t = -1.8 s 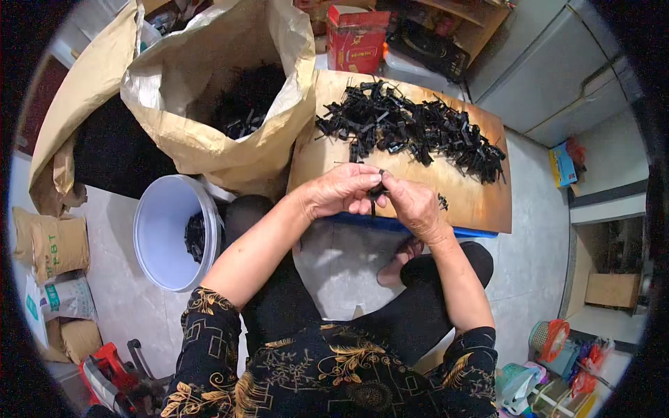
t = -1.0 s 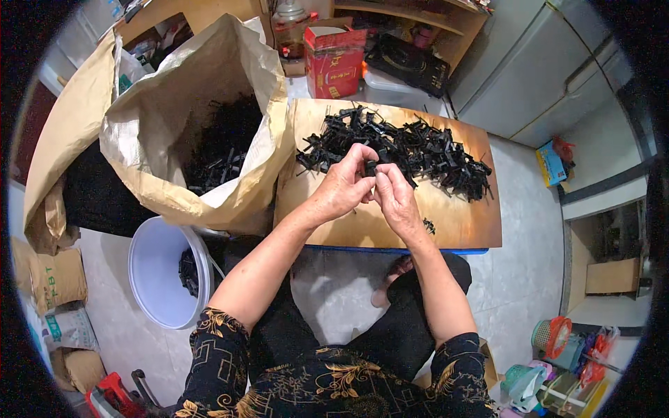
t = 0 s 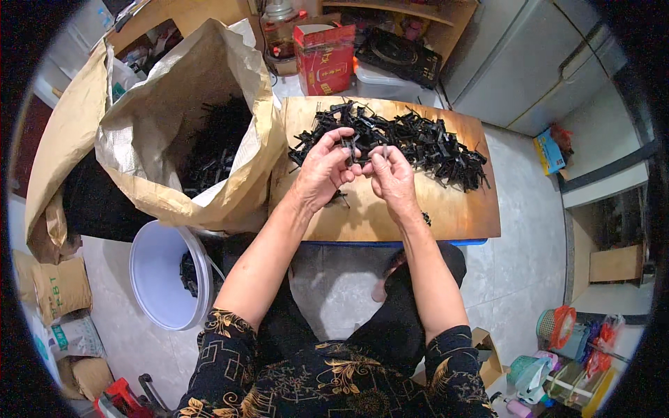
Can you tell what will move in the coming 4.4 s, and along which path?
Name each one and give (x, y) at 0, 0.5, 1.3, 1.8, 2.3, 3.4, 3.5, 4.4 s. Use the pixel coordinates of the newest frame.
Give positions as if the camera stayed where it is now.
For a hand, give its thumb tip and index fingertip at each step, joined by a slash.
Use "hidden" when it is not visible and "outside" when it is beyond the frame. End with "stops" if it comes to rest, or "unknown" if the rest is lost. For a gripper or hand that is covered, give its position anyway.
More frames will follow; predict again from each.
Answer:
black plastic part: (349, 148) (364, 173) (367, 159) (362, 159) (347, 143) (342, 184) (342, 182) hidden
black plastic part: hidden hidden hidden hidden (404, 148) (370, 167) (364, 162) (359, 165)
left hand: (349, 147)/(350, 131) (363, 169)/(374, 157) (365, 168)/(370, 147) (361, 166)/(368, 146) (347, 151)/(348, 130) (354, 148)/(365, 143) (354, 144)/(363, 139) (366, 176)/(364, 161)
right hand: (376, 155)/(371, 156) (374, 164)/(367, 162) (377, 162)/(364, 162) (369, 159)/(358, 155) (401, 148)/(405, 145) (379, 167)/(378, 167) (374, 171)/(373, 172) (370, 171)/(367, 170)

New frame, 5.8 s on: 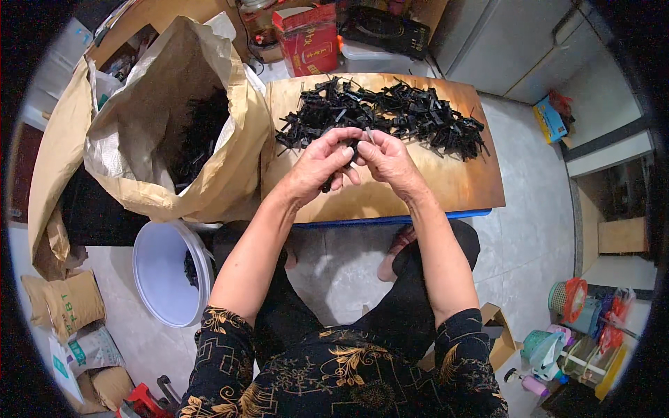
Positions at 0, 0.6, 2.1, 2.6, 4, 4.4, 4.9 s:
small metal trimming blade: (370, 137) (352, 136) hidden hidden hidden hidden (362, 142)
black plastic part: (353, 149) (344, 138) (151, 268) hidden hidden hidden hidden
black plastic part: hidden hidden (385, 151) (368, 145) (343, 142) (342, 142) (327, 140)
left hand: (353, 151)/(362, 136) (345, 148)/(347, 129) (155, 274)/(149, 260) (291, 205)/(290, 183) (343, 152)/(347, 133) (336, 150)/(342, 130) (327, 141)/(326, 122)
right hand: (360, 144)/(356, 148) (352, 140)/(345, 141) (385, 165)/(395, 154) (372, 154)/(375, 139) (348, 144)/(338, 140) (343, 142)/(338, 136) (353, 151)/(352, 148)

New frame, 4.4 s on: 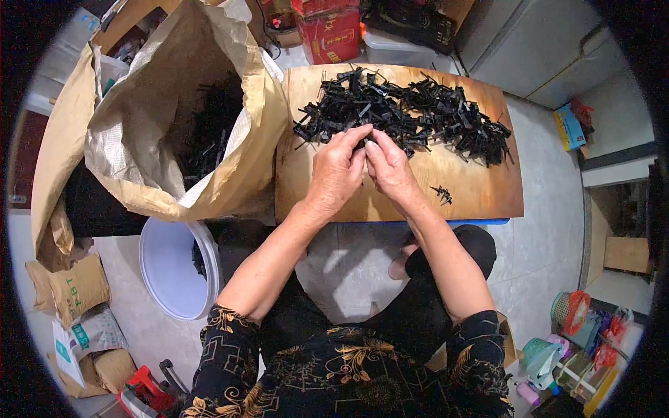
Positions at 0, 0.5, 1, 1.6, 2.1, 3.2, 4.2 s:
small metal trimming blade: hidden (388, 143) (387, 141) hidden hidden (365, 163) (381, 153)
black plastic part: (366, 140) (350, 138) (370, 157) (358, 148) (328, 127) hidden hidden
black plastic part: (344, 174) (344, 174) (344, 174) (344, 174) (344, 174) (356, 153) (363, 153)
left hand: (359, 149)/(367, 128) (350, 140)/(350, 118) (369, 165)/(377, 140) (369, 158)/(368, 145) (339, 130)/(334, 124) (345, 173)/(356, 135) (370, 169)/(371, 143)
right hand: (367, 141)/(361, 133) (378, 151)/(376, 147) (376, 152)/(377, 154) (369, 151)/(365, 163) (354, 156)/(359, 160) (368, 164)/(372, 174) (384, 153)/(376, 172)

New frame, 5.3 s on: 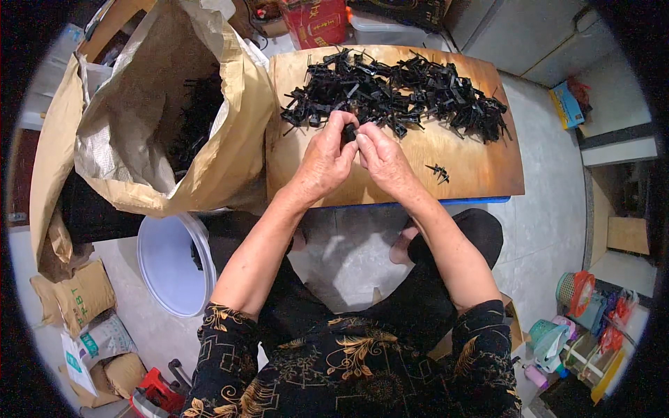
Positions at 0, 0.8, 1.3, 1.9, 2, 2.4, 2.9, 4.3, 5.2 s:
small metal trimming blade: hidden hidden (386, 123) (381, 124) (378, 125) (360, 125) hidden hidden hidden
black plastic part: (349, 134) (335, 134) (348, 140) (362, 140) (358, 141) (354, 126) (342, 125) (312, 179) hidden
left hand: (355, 142)/(353, 125) (329, 124)/(333, 112) (345, 132)/(352, 121) (364, 147)/(369, 132) (364, 150)/(370, 132) (353, 137)/(355, 117) (343, 131)/(349, 111) (345, 133)/(342, 125) (355, 148)/(348, 127)
right hand: (359, 136)/(357, 141) (364, 135)/(357, 138) (372, 132)/(367, 132) (368, 133)/(361, 133) (365, 133)/(359, 132) (365, 127)/(352, 125) (351, 124)/(342, 117) (352, 156)/(352, 155) (355, 141)/(351, 142)

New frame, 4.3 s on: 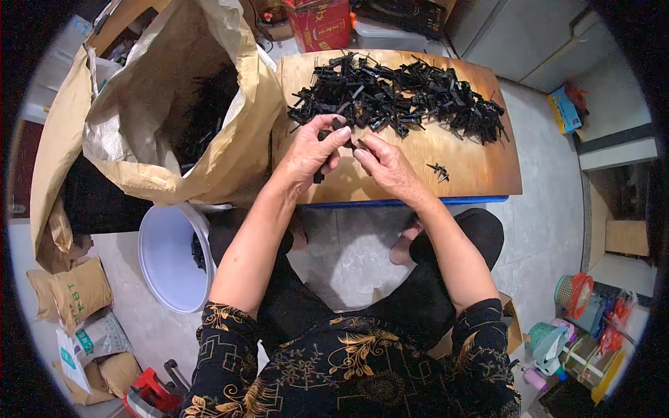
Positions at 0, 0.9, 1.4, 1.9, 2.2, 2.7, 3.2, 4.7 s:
small metal trimming blade: hidden hidden hidden (385, 127) (393, 125) (375, 122) hidden (440, 102)
black plastic part: (319, 173) hidden hidden (334, 182) (338, 182) hidden hidden hidden
black plastic part: (342, 132) (350, 136) (337, 114) (363, 147) (373, 139) (366, 123) (363, 121) hidden
left hand: (351, 130)/(348, 123) (360, 145)/(354, 125) (348, 123)/(346, 102) (362, 140)/(369, 128) (372, 146)/(379, 131) (363, 135)/(366, 118) (362, 134)/(365, 114) (320, 129)/(307, 102)
right hand: (357, 153)/(357, 153) (360, 138)/(356, 140) (366, 123)/(358, 128) (375, 135)/(362, 130) (377, 134)/(366, 128) (382, 124)/(366, 122) (370, 124)/(359, 118) (439, 103)/(427, 107)

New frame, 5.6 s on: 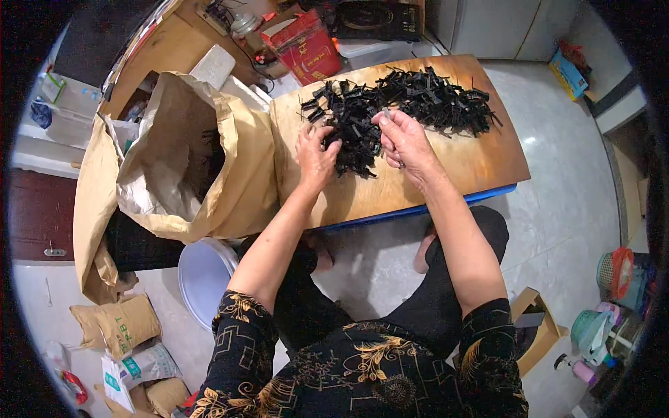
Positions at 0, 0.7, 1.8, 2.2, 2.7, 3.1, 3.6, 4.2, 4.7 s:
small metal trimming blade: (387, 114) hidden (358, 133) (352, 136) (349, 150) (346, 161) (343, 173) (352, 142) (341, 150)
black plastic part: hidden (322, 141) (350, 160) (343, 154) (335, 145) (337, 146) (327, 136) (339, 161) (333, 157)
left hand: (336, 143)/(329, 130) (327, 142)/(319, 132) (352, 174)/(347, 141) (350, 162)/(345, 143) (342, 153)/(339, 139) (343, 154)/(341, 140) (330, 145)/(323, 127) (335, 163)/(341, 145) (344, 167)/(340, 149)
right hand: (381, 117)/(375, 123) (350, 136)/(352, 131) (348, 146)/(353, 145) (344, 141)/(346, 148) (342, 144)/(337, 143) (339, 147)/(334, 143) (340, 143)/(337, 140) (344, 151)/(346, 154) (342, 152)/(346, 169)

